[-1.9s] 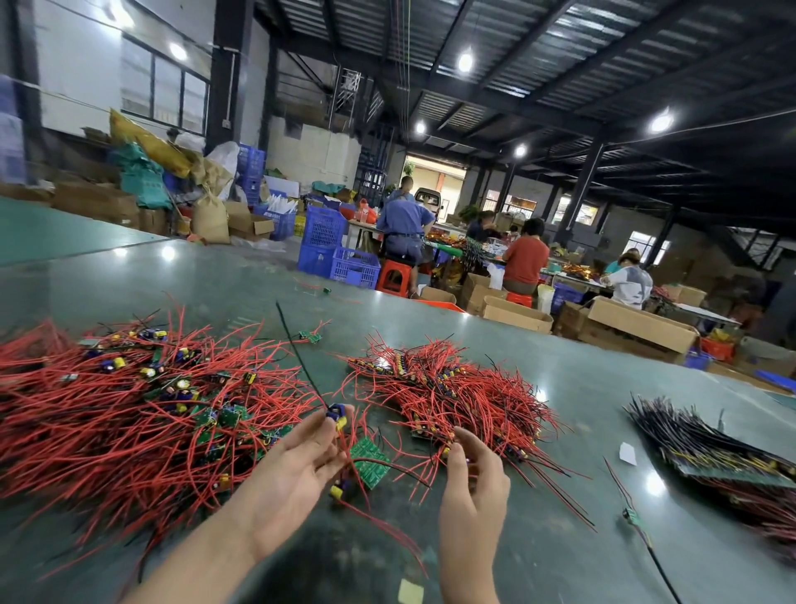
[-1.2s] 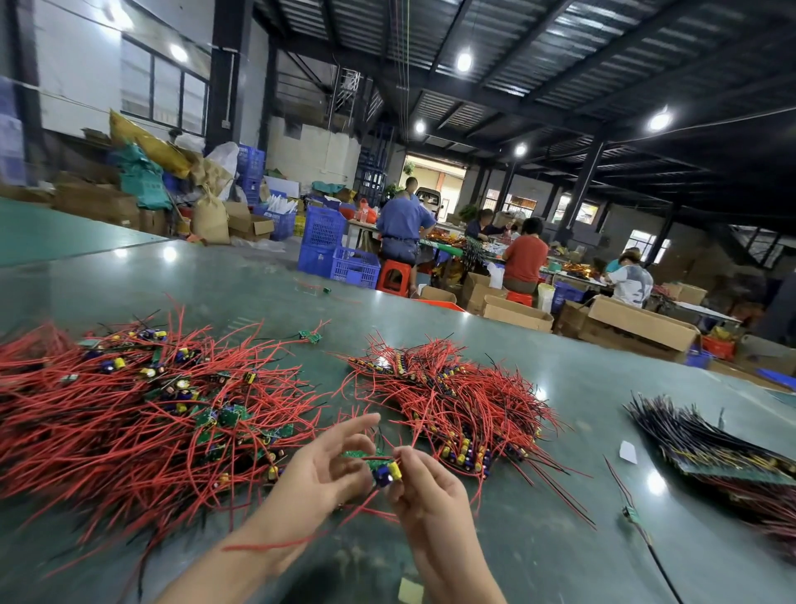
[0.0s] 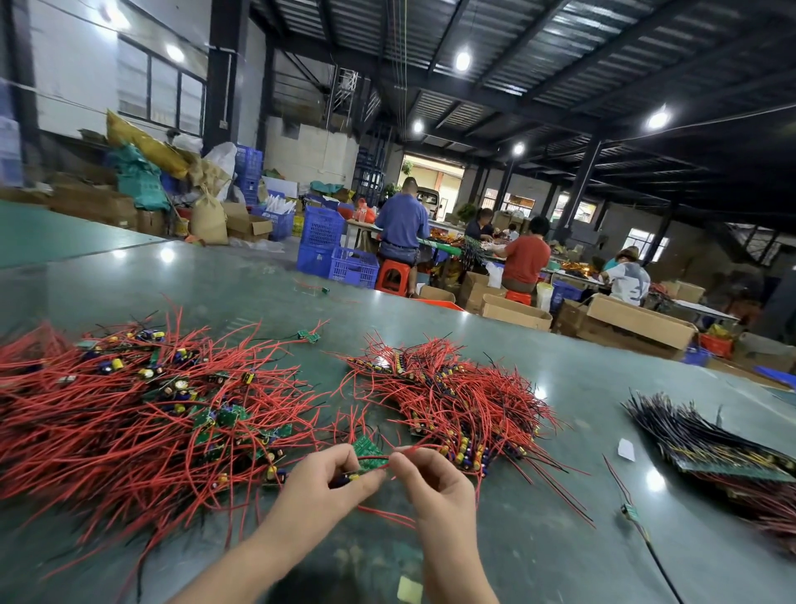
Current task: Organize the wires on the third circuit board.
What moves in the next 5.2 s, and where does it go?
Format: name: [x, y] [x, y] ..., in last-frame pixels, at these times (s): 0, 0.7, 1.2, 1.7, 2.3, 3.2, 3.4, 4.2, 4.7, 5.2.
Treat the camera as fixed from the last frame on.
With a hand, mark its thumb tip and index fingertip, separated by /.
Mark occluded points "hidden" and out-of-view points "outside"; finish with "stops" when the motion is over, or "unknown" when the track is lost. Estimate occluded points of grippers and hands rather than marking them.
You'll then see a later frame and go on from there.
small circuit board with red and black wires: [343, 478] [336, 485] [325, 478] [319, 474] [324, 473] [385, 479] [379, 471] [381, 475] [427, 454] [457, 447]
left hand: [385, 471]/[349, 488] [385, 479]/[331, 495] [371, 459]/[321, 493] [369, 461]/[318, 490] [372, 467]/[341, 487] [388, 495]/[391, 516] [375, 478]/[362, 506] [371, 486]/[372, 508] [365, 482]/[372, 510] [364, 446]/[343, 498]
right hand: [389, 458]/[389, 464] [425, 448]/[419, 453] [433, 441]/[433, 439] [445, 446]/[442, 439] [458, 438]/[451, 434] [403, 454]/[402, 449] [401, 452]/[397, 451] [392, 461]/[390, 461] [439, 444]/[437, 440] [469, 442]/[469, 437]

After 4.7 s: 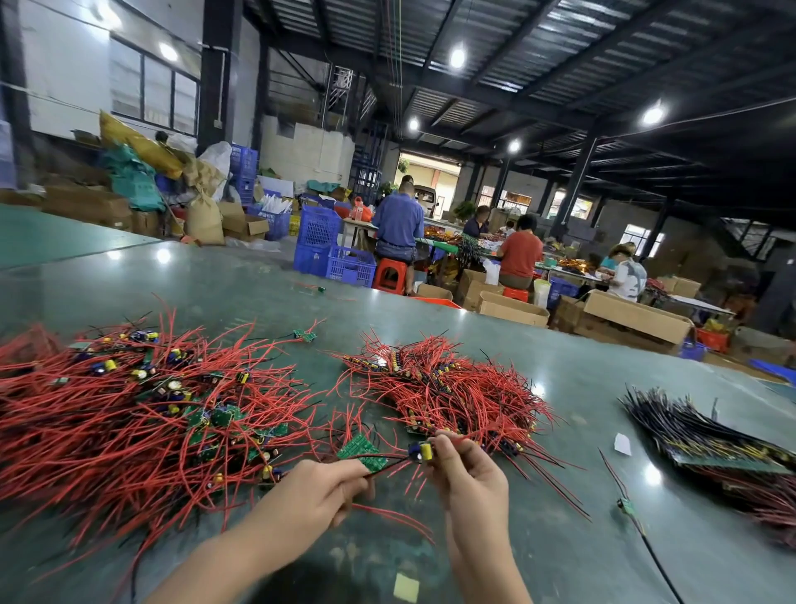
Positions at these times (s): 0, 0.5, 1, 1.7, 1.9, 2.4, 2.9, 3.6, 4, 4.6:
small circuit board with red and black wires: [422, 451] [452, 444] [439, 441] [384, 449] [373, 451] [352, 456] hidden hidden hidden hidden
left hand: [360, 479]/[367, 508] [358, 444]/[338, 496] [334, 425]/[321, 473] [390, 468]/[385, 424] [382, 458]/[379, 430] [363, 462]/[363, 448] [223, 360]/[202, 308] [366, 475]/[335, 481] [362, 479]/[329, 485] [361, 488]/[355, 457]
right hand: [434, 441]/[431, 437] [464, 438]/[464, 434] [455, 440]/[455, 436] [399, 452]/[394, 446] [389, 456]/[383, 455] [435, 444]/[439, 449] [415, 448]/[408, 440] [385, 483]/[375, 477] [368, 483]/[366, 498] [376, 478]/[369, 469]

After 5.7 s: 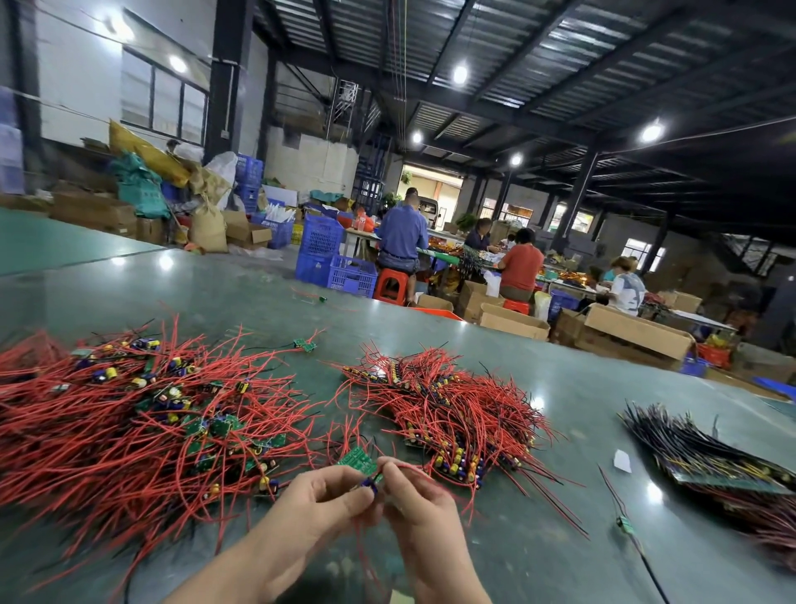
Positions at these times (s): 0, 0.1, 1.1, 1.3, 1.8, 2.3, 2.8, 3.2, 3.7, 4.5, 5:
small circuit board with red and black wires: [368, 486] [363, 484] [322, 474] [316, 471] [310, 462] [314, 467] [314, 467] [308, 442] [318, 444] [375, 521] [370, 527]
left hand: [383, 500]/[377, 498] [371, 500]/[368, 496] [346, 478]/[332, 487] [339, 470]/[326, 480] [333, 458]/[322, 470] [337, 466]/[324, 477] [328, 463]/[313, 475] [307, 439]/[321, 443] [312, 447]/[337, 434] [373, 515]/[383, 514] [383, 545]/[394, 518]
right hand: [368, 485]/[363, 484] [375, 477]/[372, 477] [366, 502]/[365, 496] [383, 490]/[377, 493] [412, 466]/[399, 466] [433, 454]/[421, 453] [437, 456]/[424, 462] [452, 442]/[444, 428] [370, 478]/[354, 483] [354, 498]/[351, 498] [356, 501]/[356, 494]

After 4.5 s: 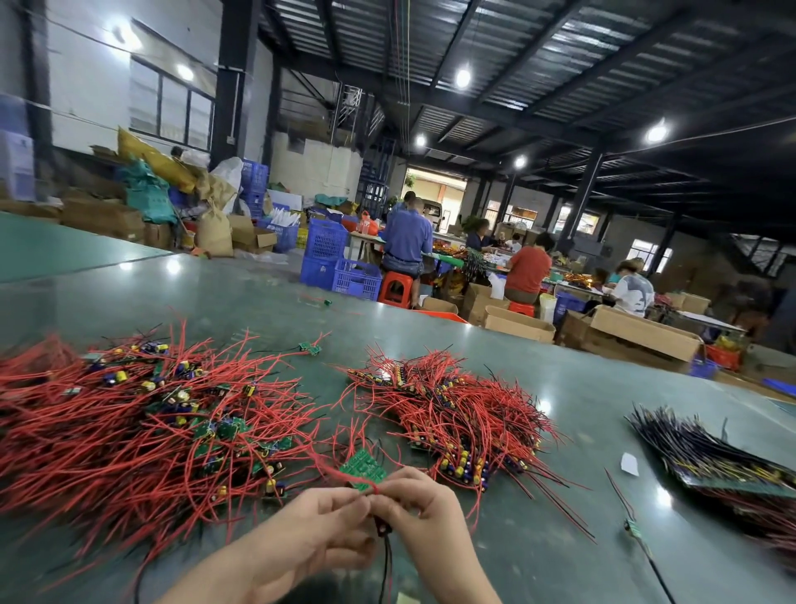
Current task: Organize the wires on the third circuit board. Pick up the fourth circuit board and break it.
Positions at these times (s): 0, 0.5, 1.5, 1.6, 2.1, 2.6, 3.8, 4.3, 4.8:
small circuit board with red and black wires: [381, 524] [376, 530] [333, 496] [326, 491] [319, 482] [317, 477] [282, 487] stops
green circuit board panel with wires: [363, 471] [363, 471] [363, 471] [363, 471] [363, 471] [363, 471] [370, 475] [372, 454] [409, 460]
left hand: [379, 518]/[389, 517] [389, 548]/[400, 521] [382, 485]/[353, 525] [373, 474]/[344, 521] [364, 465]/[338, 514] [361, 465]/[337, 508] [390, 487]/[378, 442] [372, 485]/[380, 429] [386, 507]/[383, 440]
right hand: [360, 501]/[357, 501] [362, 503]/[362, 496] [380, 474]/[387, 476] [398, 464]/[402, 466] [431, 456]/[426, 458] [451, 450]/[438, 446] [462, 463]/[444, 457] [412, 463]/[405, 456] [405, 470]/[417, 447]

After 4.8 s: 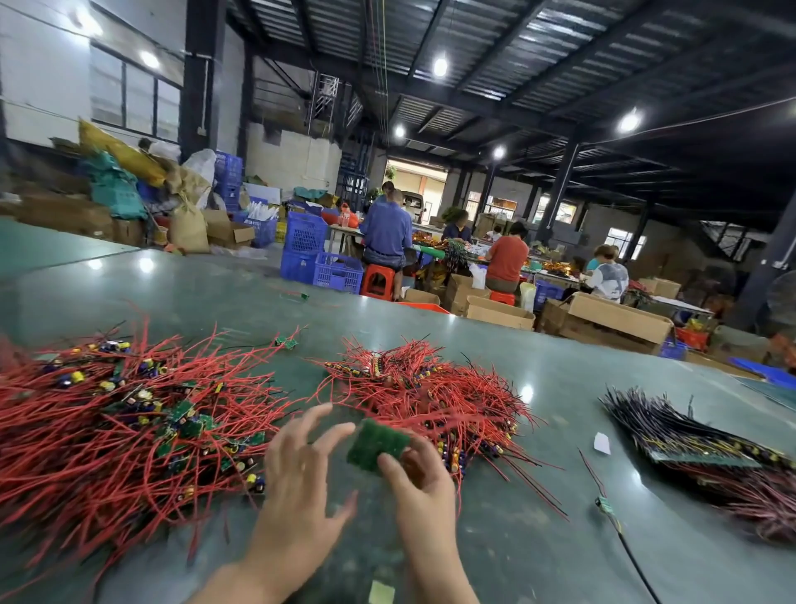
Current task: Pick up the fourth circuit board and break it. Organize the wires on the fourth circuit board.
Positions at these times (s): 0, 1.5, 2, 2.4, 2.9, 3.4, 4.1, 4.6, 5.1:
green circuit board panel with wires: [379, 448] [349, 473] [351, 475] [357, 466] [397, 455] [431, 444] [370, 450] [359, 455] [354, 462]
green circuit board half with wires: hidden hidden hidden hidden [335, 424] [356, 435] hidden hidden hidden
left hand: [358, 497]/[352, 429] [349, 488]/[350, 463] [351, 490]/[349, 464] [356, 479]/[351, 454] [344, 433]/[337, 423] [378, 432]/[346, 417] [351, 466]/[352, 447] [345, 462]/[346, 447] [346, 474]/[348, 451]
right hand: [377, 459]/[388, 435] [356, 474]/[351, 465] [361, 475]/[360, 464] [366, 468]/[366, 446] [390, 453]/[393, 434] [425, 440]/[439, 428] [361, 457]/[371, 433] [355, 466]/[358, 457] [358, 469]/[363, 452]

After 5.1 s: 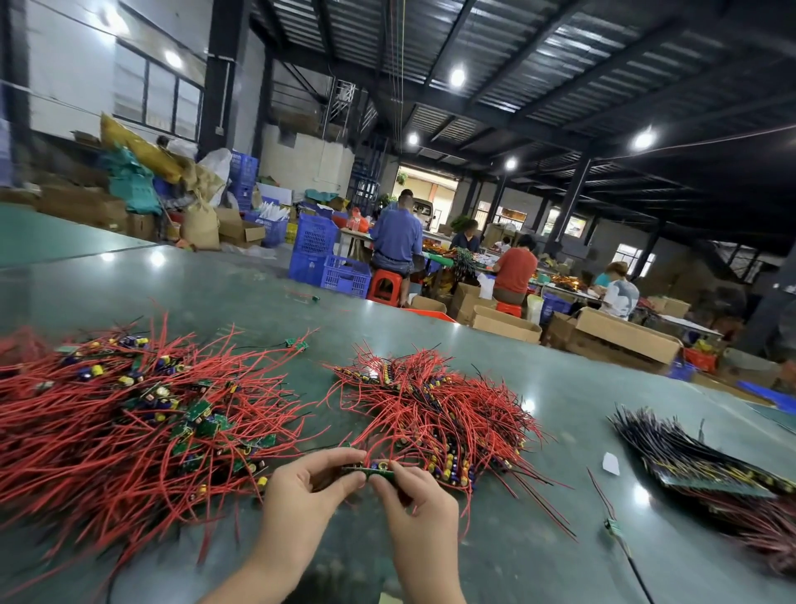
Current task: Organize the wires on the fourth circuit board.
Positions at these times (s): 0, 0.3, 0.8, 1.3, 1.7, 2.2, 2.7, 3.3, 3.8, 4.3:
green circuit board panel with wires: [369, 471] [367, 469] [349, 451] [365, 457] [374, 470] [371, 471] [362, 480] [364, 482] [350, 479] [347, 483]
small circuit board piece with wires: hidden hidden [436, 468] [432, 504] stops
left hand: [360, 483]/[365, 460] [363, 477]/[364, 457] [345, 466]/[345, 439] [359, 476]/[345, 449] [375, 489]/[364, 437] [371, 479]/[391, 447] [376, 486]/[366, 476] [381, 480]/[375, 493] [366, 472]/[359, 466] [357, 474]/[367, 480]
right hand: [372, 478]/[377, 461] [367, 479]/[376, 468] [427, 472]/[428, 443] [376, 474]/[365, 455] [383, 462]/[367, 455] [376, 470]/[377, 469] [370, 475]/[369, 474] [379, 470]/[374, 471] [385, 467]/[379, 472] [421, 461]/[415, 459]

